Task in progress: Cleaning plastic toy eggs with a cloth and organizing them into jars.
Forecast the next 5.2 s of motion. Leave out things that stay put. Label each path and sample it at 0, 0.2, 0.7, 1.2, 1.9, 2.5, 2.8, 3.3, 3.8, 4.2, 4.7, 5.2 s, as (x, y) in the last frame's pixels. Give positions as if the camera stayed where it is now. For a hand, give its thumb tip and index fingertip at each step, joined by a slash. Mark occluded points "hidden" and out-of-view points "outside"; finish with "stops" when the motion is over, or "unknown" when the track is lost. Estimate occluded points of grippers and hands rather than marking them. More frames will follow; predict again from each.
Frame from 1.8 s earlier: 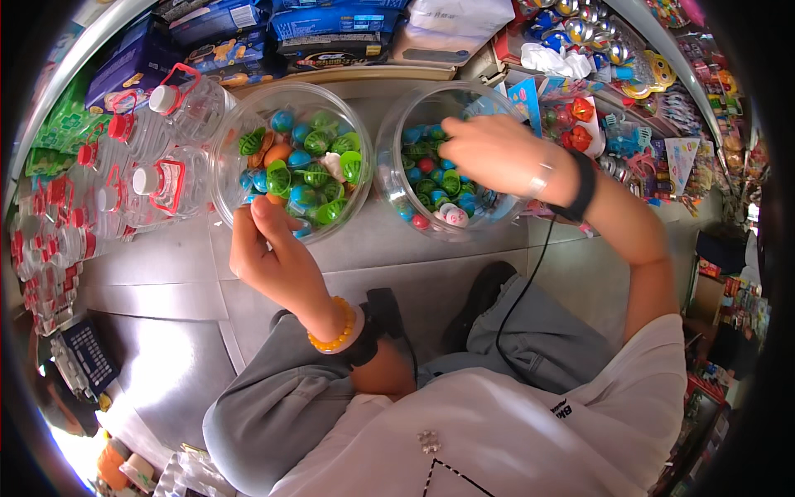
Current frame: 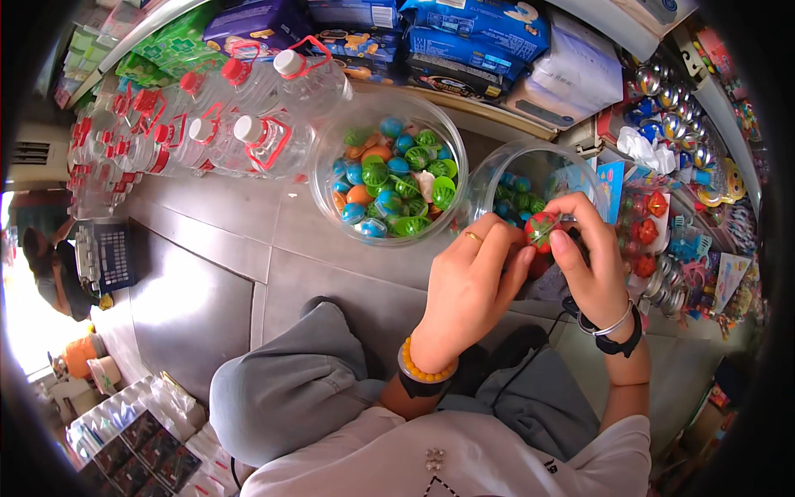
pink and gray cloth: (532, 261) (539, 268) (580, 220) (502, 244) (560, 238) (534, 239) (540, 228) (553, 261) (543, 261) (542, 264) (547, 272) (539, 271)
red strawberry toy egg: (542, 230) (542, 235) (524, 245) (526, 249) (530, 254) (535, 286) (540, 265) (520, 258) (515, 259) (513, 257) (508, 263) (508, 276)
left hand: (524, 249)/(518, 239) (527, 249)/(515, 247) (502, 256)/(501, 252) (504, 282)/(502, 271) (507, 248)/(509, 245) (517, 276)/(508, 261) (541, 286)/(518, 250) (523, 271)/(513, 260) (508, 266)/(496, 272) (505, 263)/(487, 274) (502, 266)/(513, 255) (505, 276)/(508, 264)
right hand: (551, 228)/(554, 212) (552, 229)/(554, 222) (630, 296)/(567, 204) (527, 209)/(500, 210) (526, 279)/(533, 226) (523, 297)/(540, 260) (519, 283)/(545, 234) (509, 275)/(530, 228) (507, 272)/(521, 228) (503, 271)/(519, 225) (501, 309)/(518, 233) (523, 295)/(519, 251)

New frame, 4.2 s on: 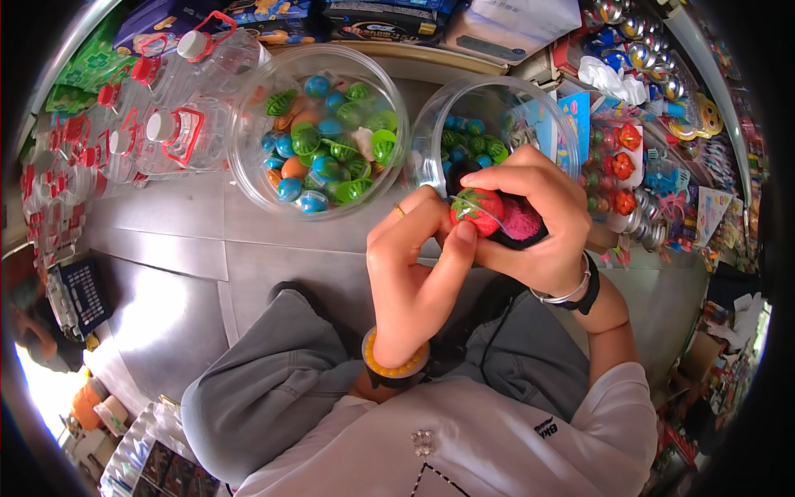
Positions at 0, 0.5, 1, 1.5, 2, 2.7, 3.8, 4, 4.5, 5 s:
pink and gray cloth: (512, 217) (519, 230) (509, 231) (510, 225) (471, 199) (481, 206) (476, 202) (498, 222) (514, 250) (510, 234)
red strawberry toy egg: (476, 211) (468, 221) (470, 236) (476, 224) (479, 234) (511, 292) (488, 246) (484, 244) (476, 245) (483, 241)
left hand: (466, 221)/(446, 237) (462, 227)/(474, 212) (468, 238)/(470, 223) (455, 233)/(448, 217) (456, 244)/(444, 229) (489, 301)/(473, 224) (471, 259)/(442, 209) (470, 262)/(437, 210) (464, 269)/(425, 213) (480, 264)/(431, 185)
right hand: (465, 230)/(476, 175) (469, 279)/(475, 186) (493, 262)/(480, 210) (484, 290)/(473, 185) (516, 296)/(474, 200) (508, 303)/(497, 240) (504, 324)/(487, 216) (505, 320)/(493, 213) (514, 315)/(483, 215) (512, 274)/(492, 208)

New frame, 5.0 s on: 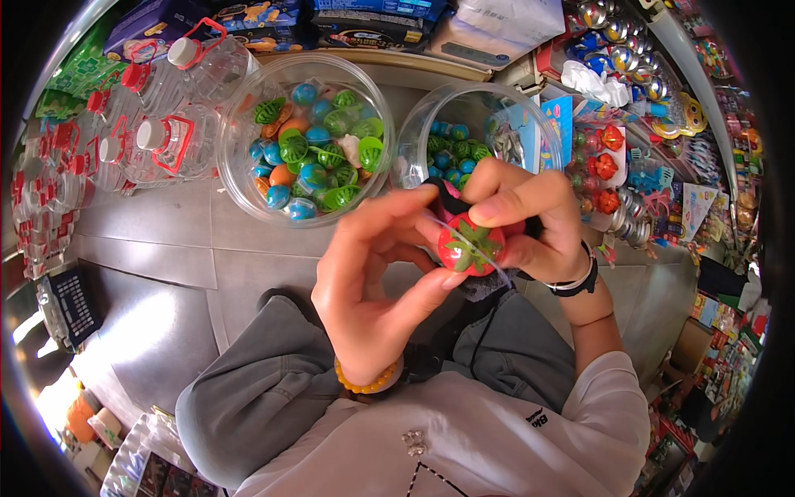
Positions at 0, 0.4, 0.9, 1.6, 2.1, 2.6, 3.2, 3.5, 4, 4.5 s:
pink and gray cloth: (497, 236) (460, 188) (487, 228) (533, 173) hidden hidden (522, 213) (537, 203) (550, 177) (443, 199)
red strawberry toy egg: (471, 244) (472, 233) (447, 214) (290, 175) (317, 113) stops
green watermelon toy egg: hidden hidden hidden hidden hidden hidden (490, 184) (481, 203) (451, 213) (434, 233)
left hand: (469, 265)/(420, 191) (469, 262)/(435, 198) (463, 238)/(433, 174) (304, 186)/(274, 150) (288, 174)/(251, 133) (307, 148)/(277, 107) (495, 222)/(476, 132) (488, 222)/(458, 146) (460, 231)/(443, 181) (455, 244)/(415, 204)
right hand: (500, 274)/(479, 211) (503, 237)/(467, 203) (483, 297)/(484, 240) (521, 163)/(517, 138) (477, 205)/(468, 186) (471, 191)/(470, 187) (513, 195)/(491, 152) (514, 205)/(503, 135) (569, 235)/(569, 148) (443, 184)/(415, 177)

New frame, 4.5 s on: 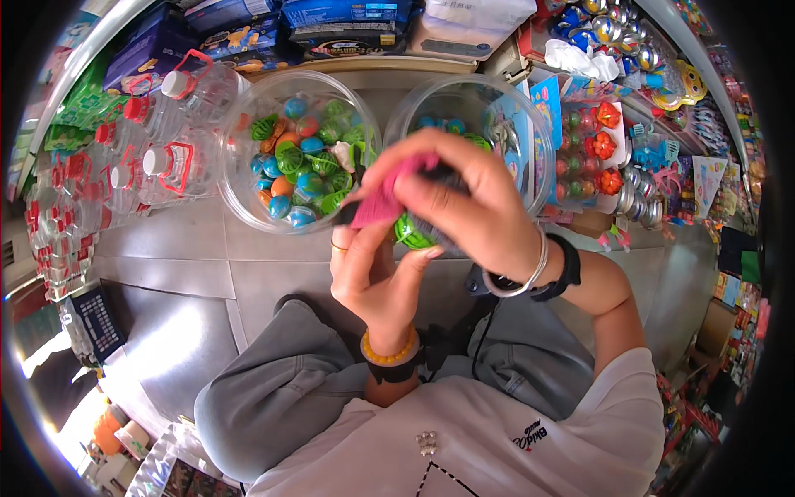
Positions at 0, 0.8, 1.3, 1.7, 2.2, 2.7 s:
pink and gray cloth: (407, 196) (458, 170) (463, 183) (451, 197) (496, 159) (507, 128)
green watermelon toy egg: (416, 230) (403, 196) (400, 231) (405, 237) (268, 224) (220, 176)
left hand: (439, 239)/(394, 204) (418, 223)/(387, 163) (433, 250)/(372, 227) (432, 247)/(381, 238) (306, 228)/(250, 216) (230, 284)/(195, 265)
right hand: (404, 182)/(380, 178) (524, 223)/(450, 111) (475, 179)/(466, 157) (431, 277)/(445, 182) (500, 173)/(504, 151) (466, 178)/(464, 171)

